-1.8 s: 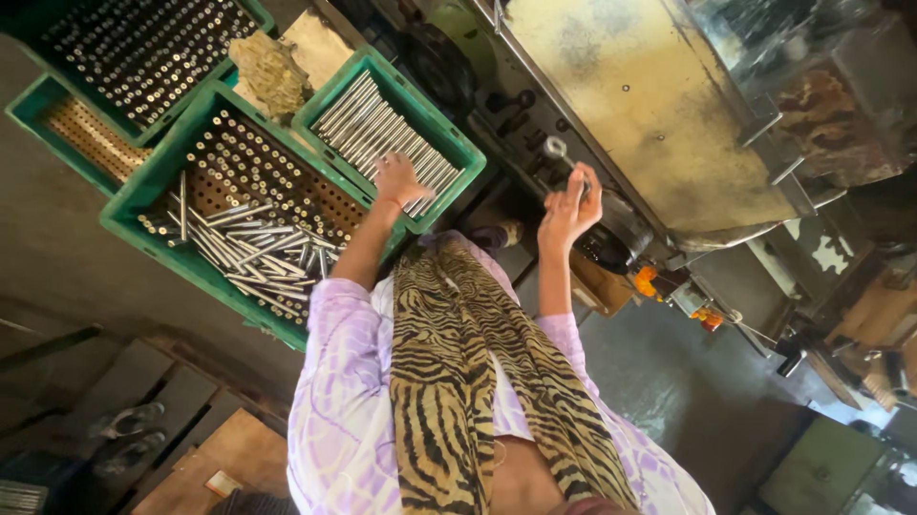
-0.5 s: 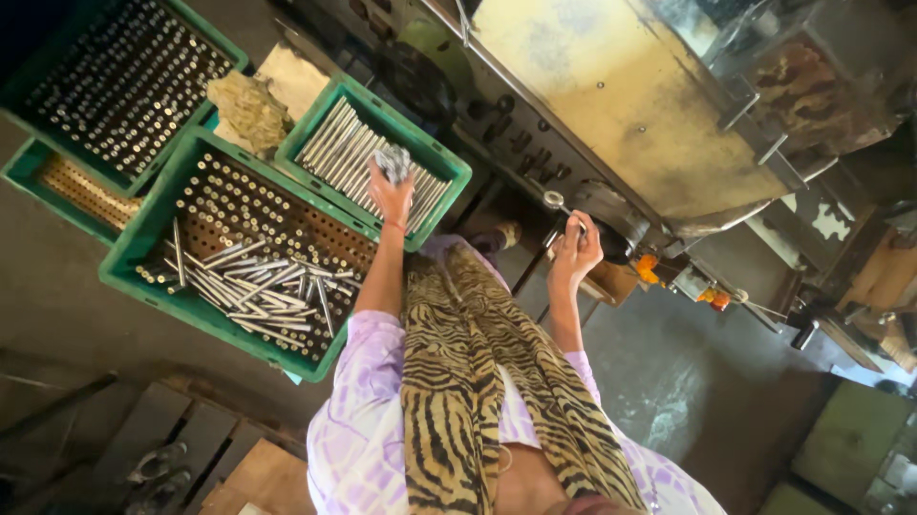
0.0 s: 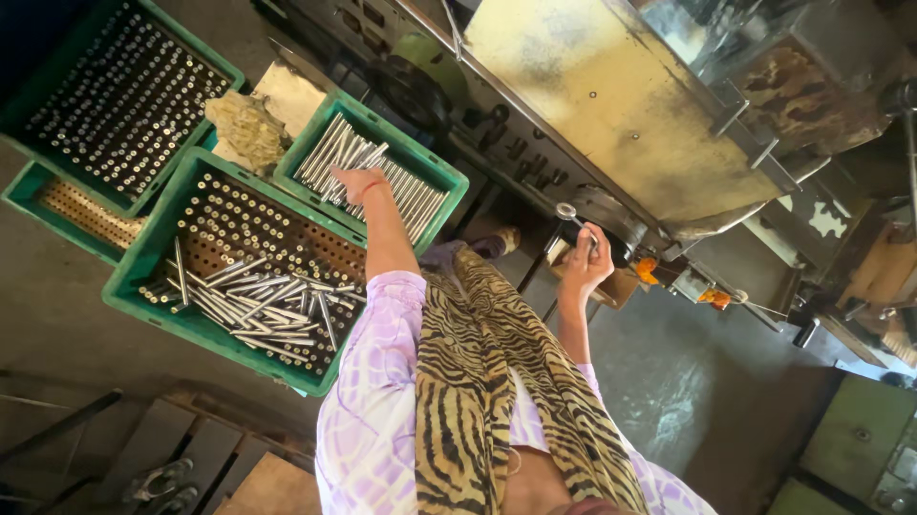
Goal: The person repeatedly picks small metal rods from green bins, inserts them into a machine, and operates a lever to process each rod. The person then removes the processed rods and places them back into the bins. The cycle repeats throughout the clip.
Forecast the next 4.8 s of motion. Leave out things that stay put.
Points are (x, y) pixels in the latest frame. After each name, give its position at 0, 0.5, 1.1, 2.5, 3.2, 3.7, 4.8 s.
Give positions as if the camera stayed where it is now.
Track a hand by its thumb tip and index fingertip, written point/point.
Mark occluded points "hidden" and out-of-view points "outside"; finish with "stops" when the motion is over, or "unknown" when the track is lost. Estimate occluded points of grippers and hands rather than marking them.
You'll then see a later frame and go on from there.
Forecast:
ring-shaped metal clamp with screw handle: (572, 215) (569, 217) (557, 221) (557, 241) (537, 234) (504, 213) (548, 197)
steel rod: hidden hidden hidden hidden hidden (371, 221) (505, 232)
left hand: (330, 154)/(348, 175) (405, 143)/(350, 136) (421, 198)/(399, 167) (388, 219)/(377, 221) (323, 244)/(324, 254) (335, 204)/(361, 200) (564, 205)/(557, 200)
right hand: (586, 227)/(587, 221) (583, 228)/(584, 223) (571, 232)/(569, 227) (568, 255)/(570, 248) (548, 247)/(550, 240) (521, 229)/(523, 219) (569, 220)/(571, 219)

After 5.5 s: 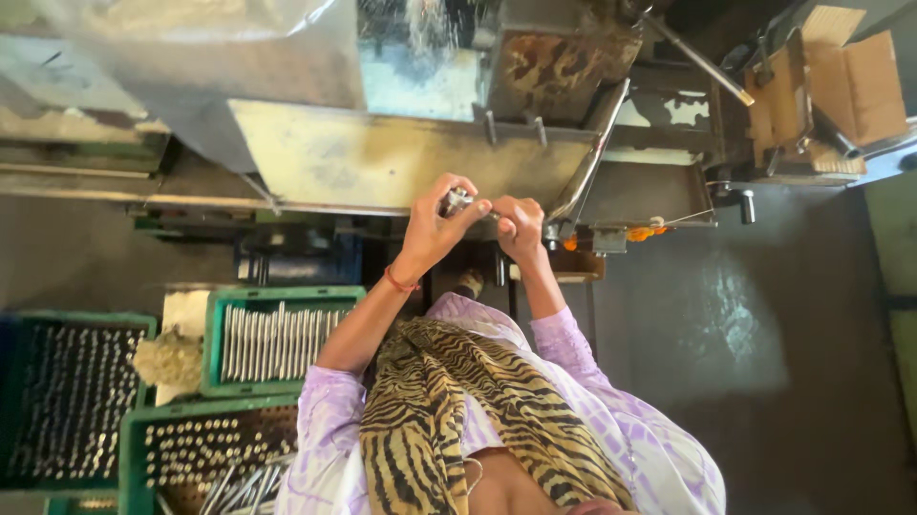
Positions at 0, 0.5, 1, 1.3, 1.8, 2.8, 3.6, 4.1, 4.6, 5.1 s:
ring-shaped metal clamp with screw handle: (461, 200) (426, 5) outside outside outside outside hidden hidden hidden hidden
ring-shaped metal clamp with screw handle: hidden outside outside outside outside outside outside (358, 178) (310, 300) (292, 336)
steel rod: (450, 207) (449, 37) (427, 14) (437, 6) outside outside outside hidden hidden hidden
steel rod: hidden outside outside outside outside outside outside (353, 184) (307, 303) (289, 340)
long metal machine lever: (699, 60) (689, 36) (682, 55) (685, 48) (687, 46) (683, 52) (700, 57) (700, 57) (700, 57) hidden
left hand: (484, 204)/(471, 195) outside outside outside outside outside outside (377, 167)/(363, 185) (318, 273)/(322, 301) (305, 311)/(299, 336)
right hand: (496, 217)/(492, 207) (719, 29)/(735, 27) (731, 53)/(725, 84) (742, 43)/(735, 71) (744, 44)/(736, 74) (729, 60)/(724, 85) (641, 217)/(625, 226) (590, 236)/(582, 235) (338, 274)/(341, 290) (319, 298)/(319, 314)

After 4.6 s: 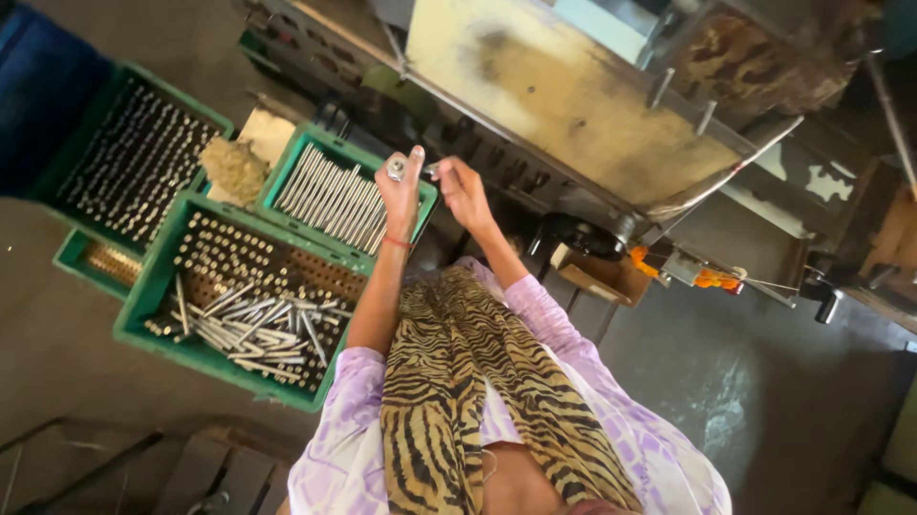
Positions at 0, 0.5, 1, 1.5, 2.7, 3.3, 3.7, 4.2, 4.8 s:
ring-shaped metal clamp with screw handle: (403, 167) (372, 191) (361, 178) (484, 164) (527, 218) (523, 223) (523, 230) (522, 228) (504, 214)
steel rod: (396, 170) (367, 193) (355, 179) (380, 205) (384, 214) (366, 197) hidden hidden hidden
left hand: (418, 148)/(408, 176) (394, 174)/(376, 196) (376, 154)/(375, 180) (394, 208)/(387, 187) (393, 212)/(388, 209) (391, 193)/(393, 190) (364, 176)/(365, 169) (322, 147)/(324, 153) (334, 175)/(334, 163)
right hand: (443, 155)/(435, 173) (412, 170)/(402, 185) (388, 169)/(388, 162) (510, 180)/(508, 172) (543, 231)/(544, 225) (537, 237)/(538, 232) (535, 243)/(536, 236) (533, 241)/(535, 235) (516, 226)/(518, 221)

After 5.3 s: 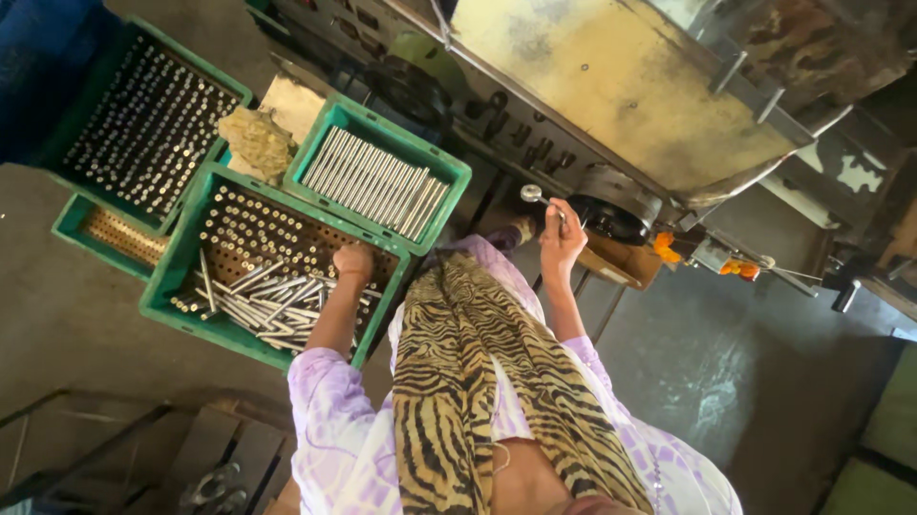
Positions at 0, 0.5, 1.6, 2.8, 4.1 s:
ring-shaped metal clamp with screw handle: (537, 196) (535, 207) (524, 184) (576, 159) outside
steel rod: hidden hidden (408, 208) (532, 197) outside
left hand: (366, 249)/(363, 250) (375, 258)/(374, 262) (378, 180)/(387, 167) (591, 167)/(583, 163) outside
right hand: (549, 208)/(551, 201) (548, 219)/(549, 211) (543, 201)/(543, 190) (599, 181)/(602, 180) outside

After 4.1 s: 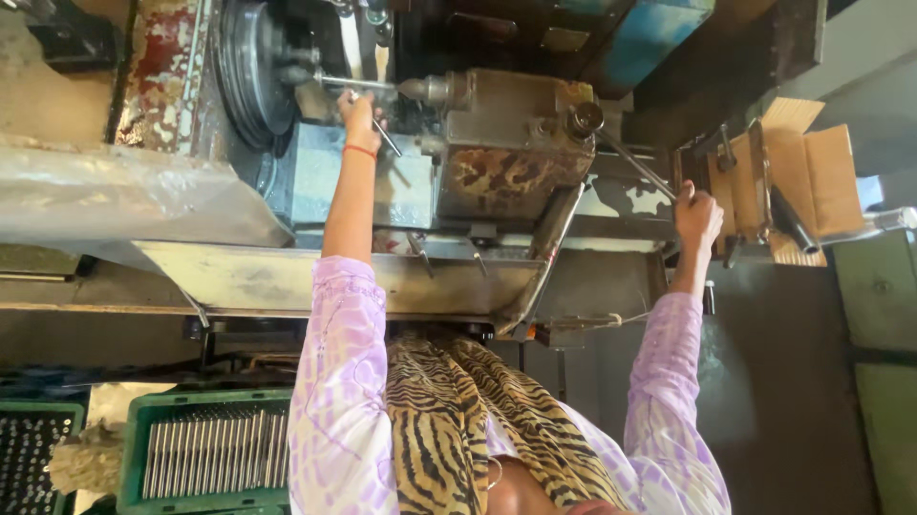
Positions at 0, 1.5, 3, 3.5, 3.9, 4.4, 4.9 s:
ring-shaped metal clamp with screw handle: (315, 72) (308, 91) (306, 90) (302, 234) (243, 395) (181, 499) (174, 504)
ring-shaped metal clamp with screw handle: (352, 97) (321, 76) (317, 74) hidden hidden hidden hidden
steel rod: (355, 83) (347, 95) (346, 101) (299, 244) (243, 398) (182, 496) (183, 491)
steel rod: (378, 129) (358, 85) (356, 82) (356, 82) hidden hidden hidden
left hand: (373, 75)/(350, 68) (350, 66)/(315, 61) (338, 52)/(318, 57) (326, 233)/(324, 249) (263, 383)/(244, 392) (188, 461)/(199, 489) (177, 463)/(198, 473)
right hand: (685, 165)/(689, 191) (693, 176)/(686, 200) (669, 249)/(677, 246) (561, 343)/(545, 341) (421, 353)/(416, 346) (208, 457)/(220, 466) (186, 489)/(185, 474)

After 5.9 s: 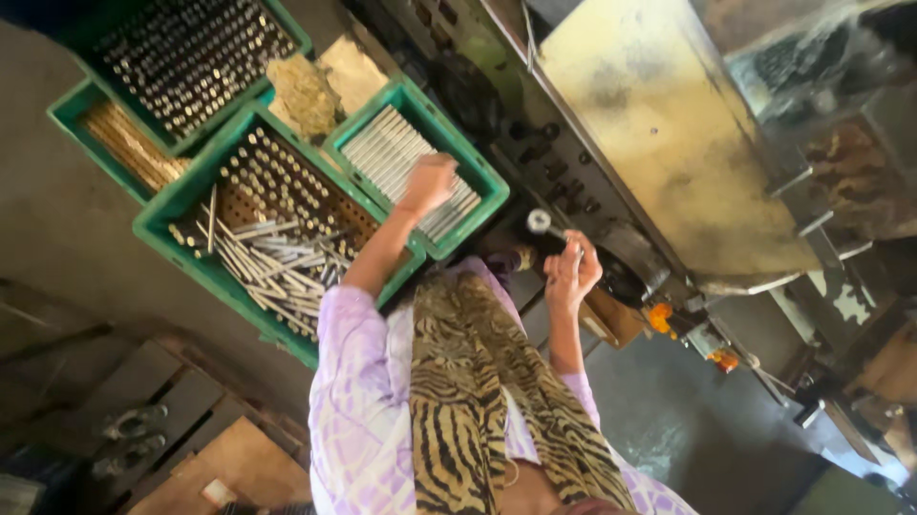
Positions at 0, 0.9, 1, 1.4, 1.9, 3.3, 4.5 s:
ring-shaped metal clamp with screw handle: (545, 225) hidden hidden hidden hidden (438, 190) (550, 223)
stained yellow rag: (302, 94) (318, 84) (326, 93) (395, 151) (403, 139) (293, 122) (293, 122)
left hand: (451, 172)/(450, 169) (314, 74)/(307, 57) (331, 100)/(330, 86) (434, 162)/(432, 145) (413, 112)/(411, 135) (357, 221)/(355, 221) (559, 227)/(561, 218)
right hand: (575, 242)/(568, 234) (433, 185)/(447, 158) (435, 187)/(453, 150) (429, 178)/(419, 178) (428, 178)/(434, 174) (451, 186)/(450, 187) (573, 273)/(570, 262)

